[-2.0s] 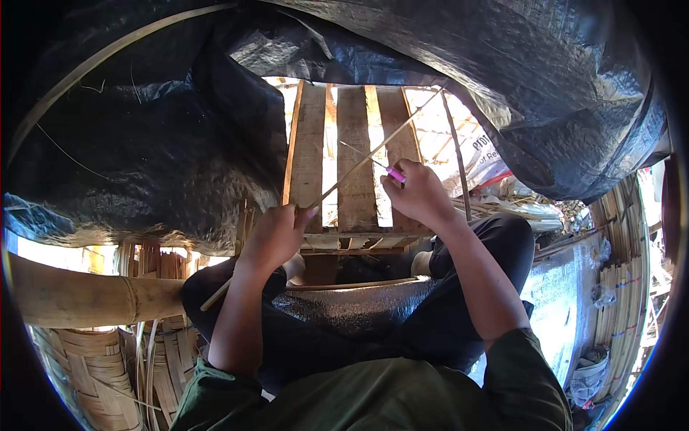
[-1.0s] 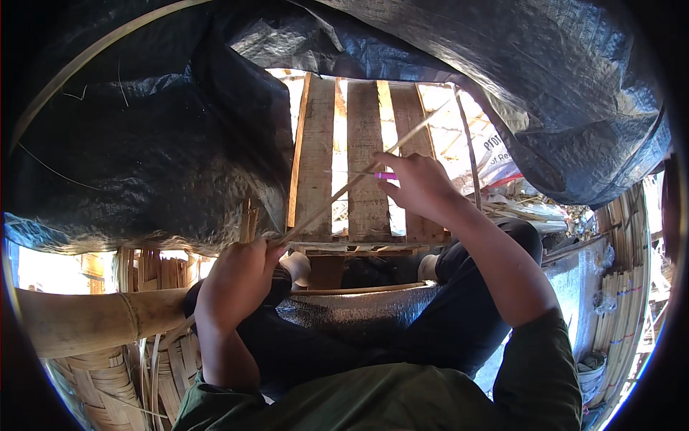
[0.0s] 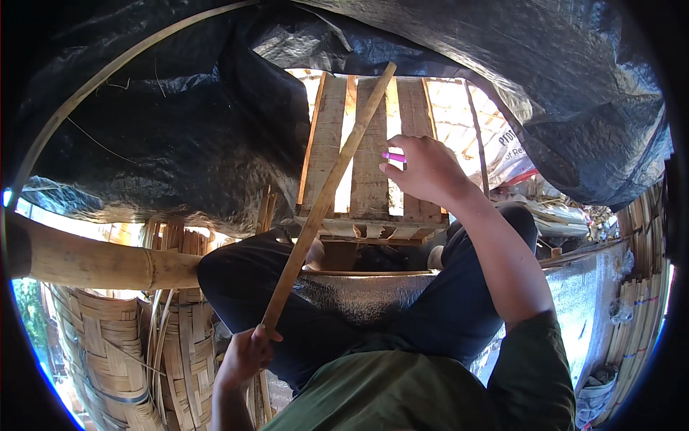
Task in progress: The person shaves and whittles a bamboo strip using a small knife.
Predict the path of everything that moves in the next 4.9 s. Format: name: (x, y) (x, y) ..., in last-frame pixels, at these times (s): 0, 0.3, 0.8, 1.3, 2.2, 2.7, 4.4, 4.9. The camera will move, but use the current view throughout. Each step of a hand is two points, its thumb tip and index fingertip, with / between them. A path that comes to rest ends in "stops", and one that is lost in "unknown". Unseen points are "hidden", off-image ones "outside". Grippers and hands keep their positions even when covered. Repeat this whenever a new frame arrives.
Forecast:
long flat bamboo strip: (320, 210) (319, 204) (333, 205) (339, 199) (295, 153) (291, 174) (347, 185) (345, 190)
small pink-handled knife: (386, 155) (391, 163) (385, 166) (389, 174) (370, 169) (403, 149) (388, 165) (367, 185)
left hand: (260, 323)/(278, 339) (285, 272)/(297, 294) (311, 248)/(326, 271) (318, 225)/(324, 252) (276, 173)/(272, 196) (238, 217)/(216, 230) (325, 200)/(308, 217) (325, 205)/(307, 210)
right hand: (388, 166)/(397, 149) (394, 174)/(402, 159) (390, 181)/(398, 166) (391, 186)/(400, 171) (373, 180)/(386, 173) (404, 160)/(417, 159) (399, 169)/(403, 171) (385, 181)/(393, 192)

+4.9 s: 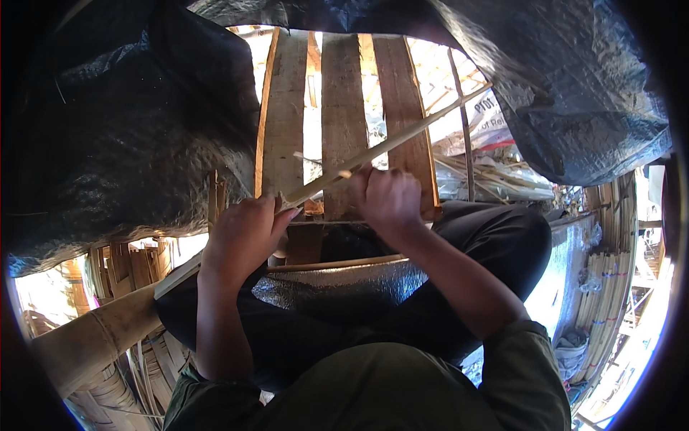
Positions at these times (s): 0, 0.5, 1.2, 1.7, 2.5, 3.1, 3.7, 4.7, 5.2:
long flat bamboo strip: (319, 184) (329, 185) (338, 190) (337, 189) (340, 191) (346, 195) stops
small pink-handled knife: (344, 173) (358, 169) (353, 190) (367, 169) (366, 175) (356, 189) (369, 183) (367, 183) (375, 175)
left hand: (295, 208)/(271, 214) (313, 207)/(289, 212) (322, 216)/(296, 227) (317, 213)/(294, 228) (322, 214)/(303, 226) (328, 219)/(306, 225) stops
right hand: (368, 169)/(378, 182) (369, 172)/(377, 184) (362, 183)/(375, 212) (382, 166)/(389, 175) (379, 168)/(387, 178) (374, 174)/(386, 192) (390, 182)/(390, 188) (392, 181)/(394, 186) (389, 176)/(399, 188)

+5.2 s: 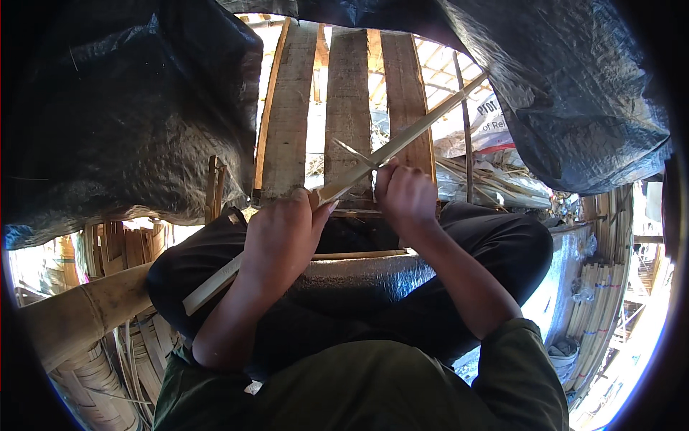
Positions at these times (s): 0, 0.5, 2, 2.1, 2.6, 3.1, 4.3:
small pink-handled knife: (374, 165) (368, 173) (365, 180) (393, 155) (366, 175) (385, 156) (381, 162)
left hand: (327, 207)/(302, 213) (325, 211)/(298, 217) (323, 211)/(295, 219) (323, 210)/(296, 219) (315, 211)/(287, 220) stops
right hand: (387, 166)/(397, 179) (388, 168)/(397, 176) (387, 168)/(398, 190) (399, 157)/(409, 169) (387, 168)/(399, 185) (397, 160)/(405, 180) (401, 155)/(408, 181)

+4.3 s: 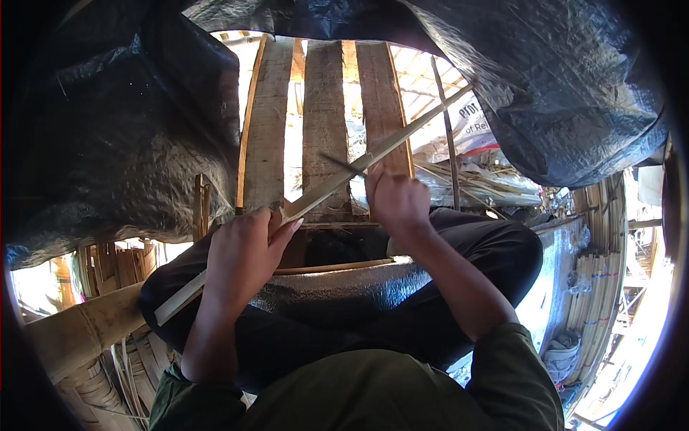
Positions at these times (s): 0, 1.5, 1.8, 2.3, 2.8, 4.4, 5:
small pink-handled knife: (362, 173) (373, 162) (331, 194) (374, 155) (381, 151) (368, 165) (347, 184)
right hand: (381, 165)/(390, 191) (371, 170)/(386, 181) (336, 199)/(356, 210) (375, 166)/(385, 177) (380, 156)/(393, 169) (363, 182)/(377, 184) (357, 183)/(366, 184)

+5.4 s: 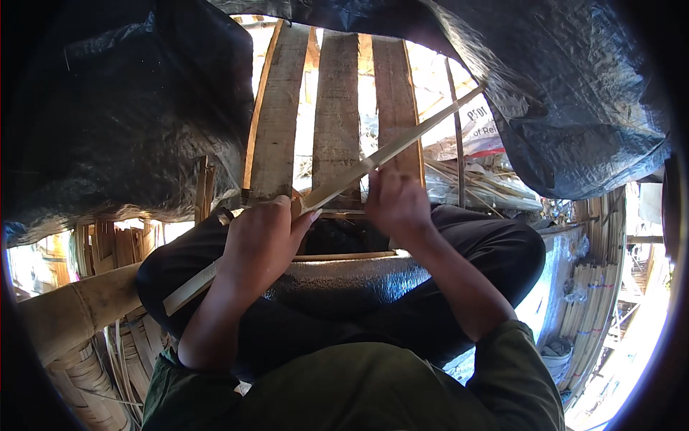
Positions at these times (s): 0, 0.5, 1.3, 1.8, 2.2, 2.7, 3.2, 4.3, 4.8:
small pink-handled knife: (372, 168) (354, 179) (368, 172) (356, 182) (354, 190) (381, 158) (378, 163) (386, 160) (407, 141)
right hand: (374, 174)/(383, 174) (370, 179)/(384, 180) (380, 176)/(390, 183) (372, 184)/(382, 197) (377, 183)/(389, 192) (377, 169)/(390, 184) (383, 174)/(392, 181) (397, 168)/(409, 175) (410, 140)/(417, 166)

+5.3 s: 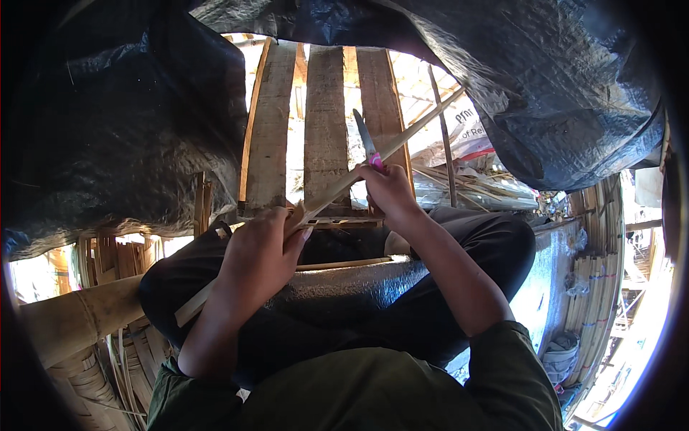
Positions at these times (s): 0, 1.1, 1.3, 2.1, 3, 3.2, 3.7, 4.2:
long flat bamboo strip: (326, 196) (311, 177) (313, 177) (267, 161) (294, 189) (299, 191) (307, 191) (301, 195)
small pink-handled knife: (372, 154) (367, 151) (374, 138) (341, 121) (311, 192) (309, 194) (322, 188) (339, 157)
left hand: (301, 229)/(284, 225) (291, 208)/(281, 191) (292, 207)/(283, 187) (236, 190)/(228, 182) (287, 204)/(273, 204) (294, 207)/(277, 210) (304, 204)/(288, 210) (300, 207)/(284, 212)
right hand: (357, 165)/(365, 184) (351, 152)/(363, 181) (353, 146)/(355, 163) (332, 138)/(347, 152) (327, 190)/(330, 184) (334, 187)/(335, 190) (343, 177)/(345, 179) (360, 157)/(363, 169)

